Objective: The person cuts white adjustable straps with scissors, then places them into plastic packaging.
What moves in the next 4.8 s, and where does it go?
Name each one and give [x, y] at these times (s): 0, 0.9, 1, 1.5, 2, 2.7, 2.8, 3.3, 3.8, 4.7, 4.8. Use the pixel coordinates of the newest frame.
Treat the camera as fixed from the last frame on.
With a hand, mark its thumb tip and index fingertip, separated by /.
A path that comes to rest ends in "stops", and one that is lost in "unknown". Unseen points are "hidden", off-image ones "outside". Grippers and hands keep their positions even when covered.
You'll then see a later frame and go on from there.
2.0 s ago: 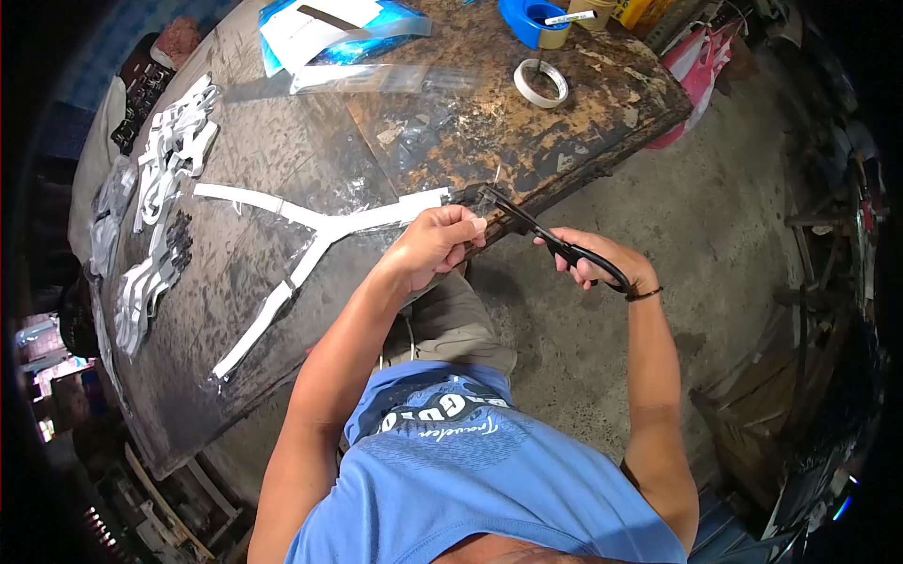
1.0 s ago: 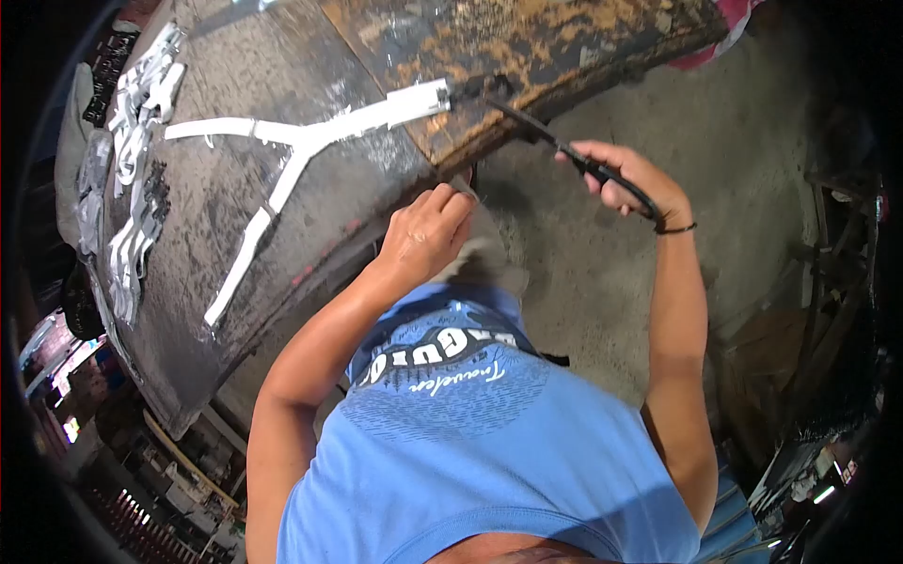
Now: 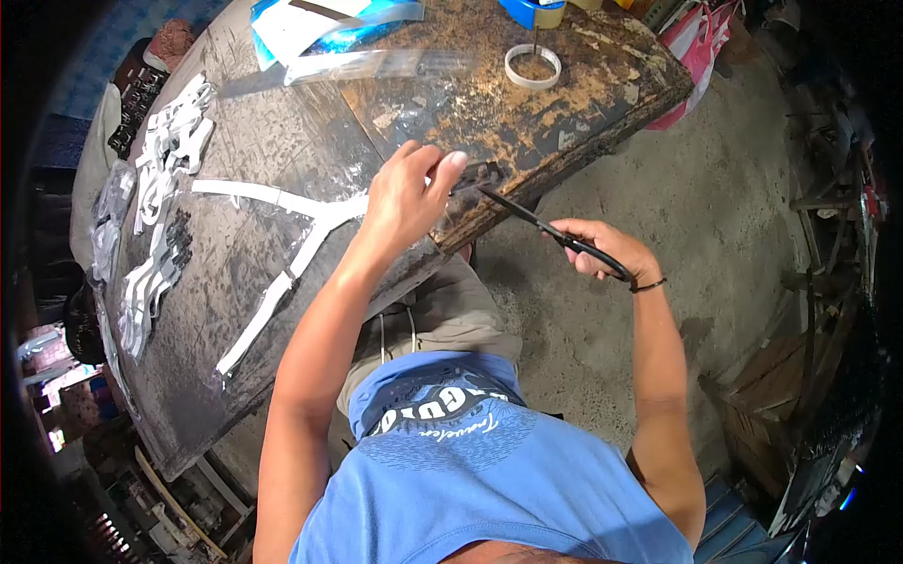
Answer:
black scissors: [564, 238] [623, 280] [619, 276] [596, 243] [571, 230] [560, 222] [560, 223] [633, 145] [599, 81] stops
left hand: [460, 161]/[438, 171] [513, 177]/[494, 174] [506, 172]/[491, 168] [493, 165]/[485, 174] [484, 203]/[486, 217] [486, 205]/[487, 217] [486, 206]/[487, 218] [473, 255]/[472, 262] [360, 260]/[376, 267] [238, 359]/[230, 346] [240, 366]/[218, 347]
right hand: [566, 256]/[546, 228] [642, 311]/[603, 274] [643, 307]/[601, 269] [612, 277]/[577, 238] [583, 246]/[552, 230] [571, 252]/[544, 222] [570, 252]/[546, 222] [615, 148]/[628, 113] [495, 126]/[481, 93] [238, 280]/[227, 258] [231, 321]/[206, 282]

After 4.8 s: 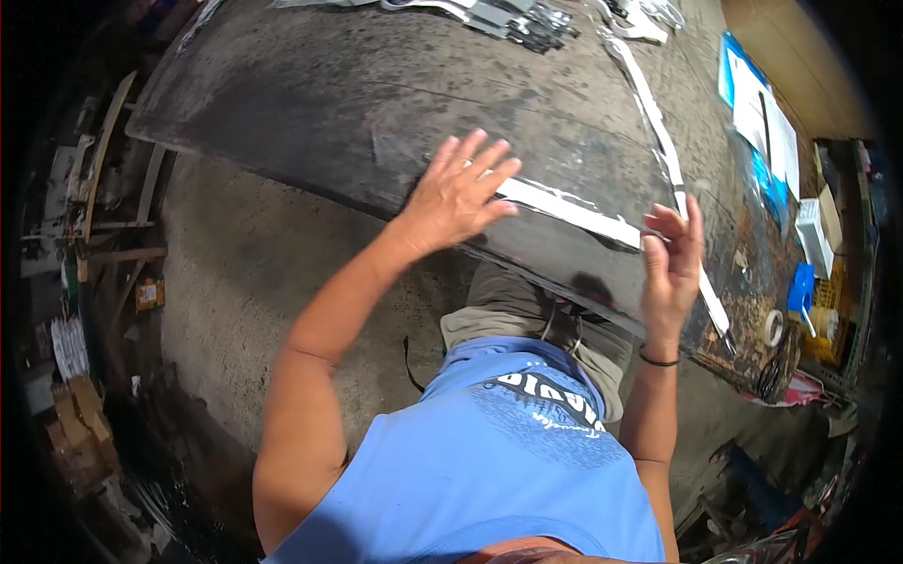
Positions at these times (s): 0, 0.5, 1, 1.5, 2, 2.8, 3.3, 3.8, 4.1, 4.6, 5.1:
left hand: [510, 211]/[513, 163] [388, 151]/[392, 112] [373, 159]/[369, 146] [342, 124]/[336, 118] [340, 137]/[330, 136] [365, 133]/[365, 130] [343, 120]/[360, 113] [341, 127]/[356, 118] [335, 129]/[354, 114] [468, 154]/[463, 121] [531, 246]/[515, 168]
right hand: [648, 235]/[687, 196] [489, 224]/[495, 160] [484, 218]/[491, 155] [450, 213]/[446, 149] [439, 214]/[431, 156] [436, 220]/[432, 159] [436, 229]/[442, 152] [438, 245]/[426, 178] [431, 258]/[413, 197] [519, 237]/[584, 168] [571, 205]/[590, 143]

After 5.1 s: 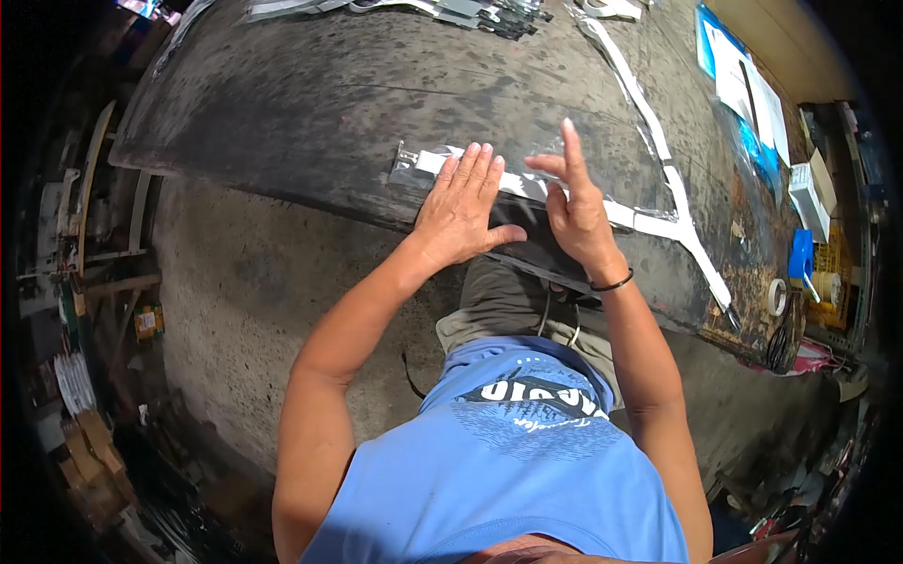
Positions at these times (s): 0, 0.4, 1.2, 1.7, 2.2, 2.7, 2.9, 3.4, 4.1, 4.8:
left hand: [520, 236]/[497, 157] [515, 263]/[487, 147] [503, 245]/[488, 168] [502, 248]/[483, 171] [501, 247]/[486, 167] [551, 218]/[546, 138] [546, 218]/[548, 150] [551, 221]/[544, 143] [552, 221]/[546, 145] [554, 112]/[545, 83]
right hand: [558, 189]/[570, 122] [521, 211]/[507, 154] [522, 170]/[528, 170] [507, 175]/[517, 176] [500, 181]/[516, 155] [705, 301]/[708, 264] [751, 387]/[746, 377] [633, 351]/[632, 343] [626, 345]/[625, 348] [740, 251]/[783, 242]

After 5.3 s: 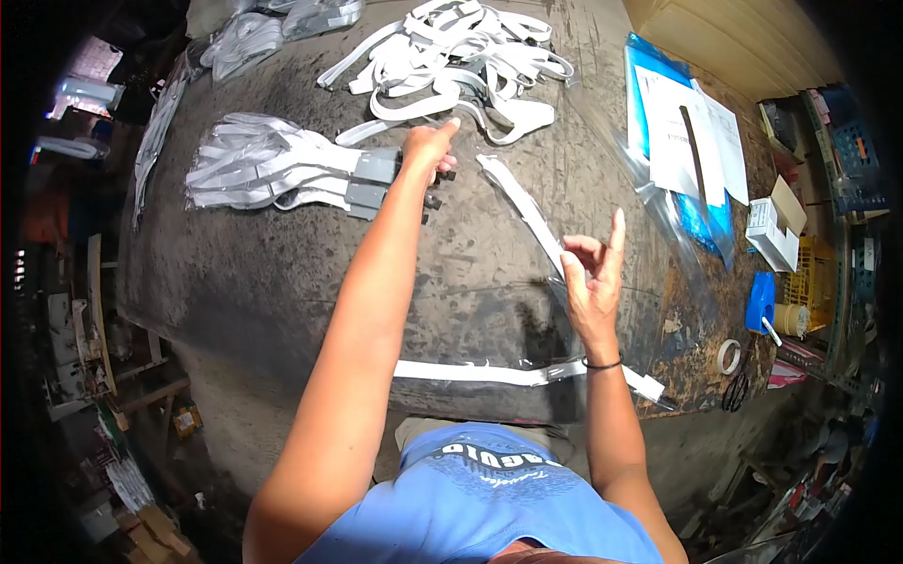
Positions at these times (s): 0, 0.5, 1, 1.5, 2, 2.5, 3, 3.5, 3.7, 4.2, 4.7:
left hand: [457, 121]/[449, 135] [450, 116]/[449, 116] [450, 105]/[456, 100] [442, 108]/[448, 111] [441, 103]/[450, 105] [495, 202]/[511, 187] [505, 246]/[516, 201] unknown
right hand: [566, 256]/[620, 213] [479, 211]/[484, 166] [473, 222]/[483, 172] [461, 212]/[462, 163] [481, 181]/[506, 131] [581, 214]/[603, 187] [556, 213]/[558, 217] [531, 215]/[536, 219] [528, 215]/[534, 218] [526, 219]/[544, 213] [677, 328]/[682, 327]

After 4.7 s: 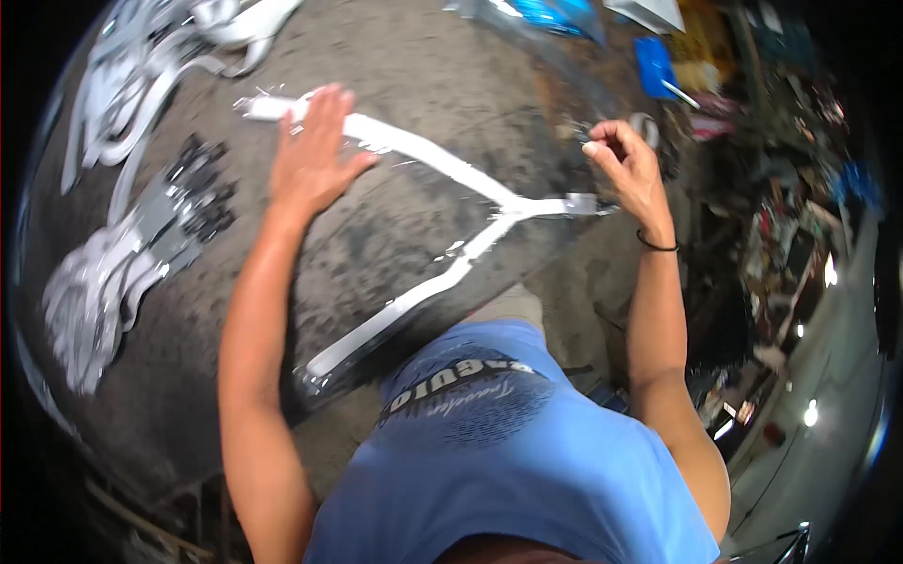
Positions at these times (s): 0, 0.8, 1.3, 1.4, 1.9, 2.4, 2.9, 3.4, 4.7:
white Y-shaped strap in clear plastic: [518, 207] [509, 208] [735, 226] [820, 340] hidden hidden hidden hidden [60, 282]
left hand: [372, 156]/[347, 94] [521, 219]/[528, 203] [705, 234]/[739, 169] [773, 389]/[872, 229] unknown
right hand: [589, 146]/[593, 141] [586, 213]/[591, 200] [824, 194]/[849, 190] unknown

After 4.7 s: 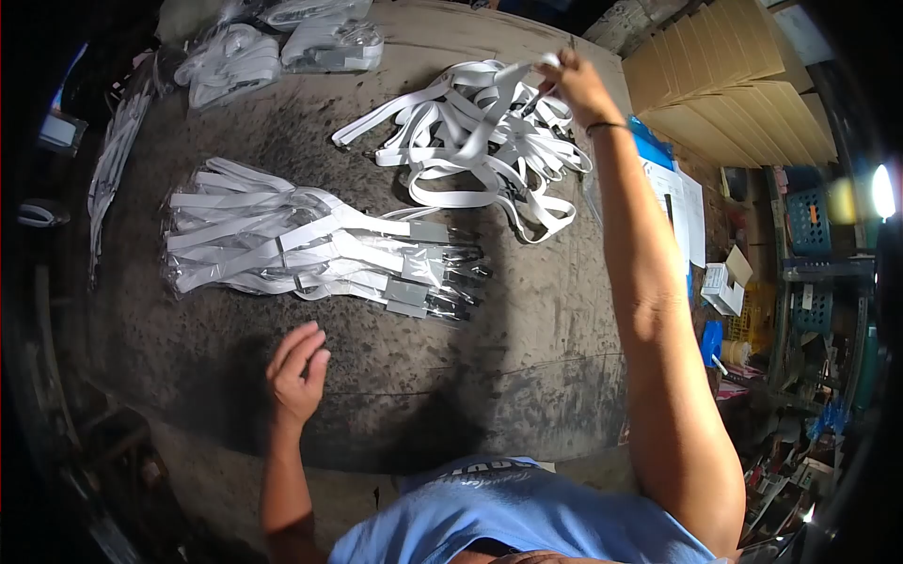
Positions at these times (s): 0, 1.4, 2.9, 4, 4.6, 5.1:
white Y-shaped adjustable strap: [491, 113] [699, 489] [572, 410] [604, 467] [449, 437] [609, 471]
left hand: [321, 352]/[319, 337] [474, 537]/[483, 520] [401, 406]/[388, 392] [551, 499]/[556, 490] [297, 423]/[269, 417] [501, 457]/[503, 433]
right hand: [534, 65]/[534, 64] [762, 486]/[774, 483] [602, 425]/[618, 418] [654, 474]/[656, 470] [685, 501]/[678, 485] [725, 535]/[726, 524]

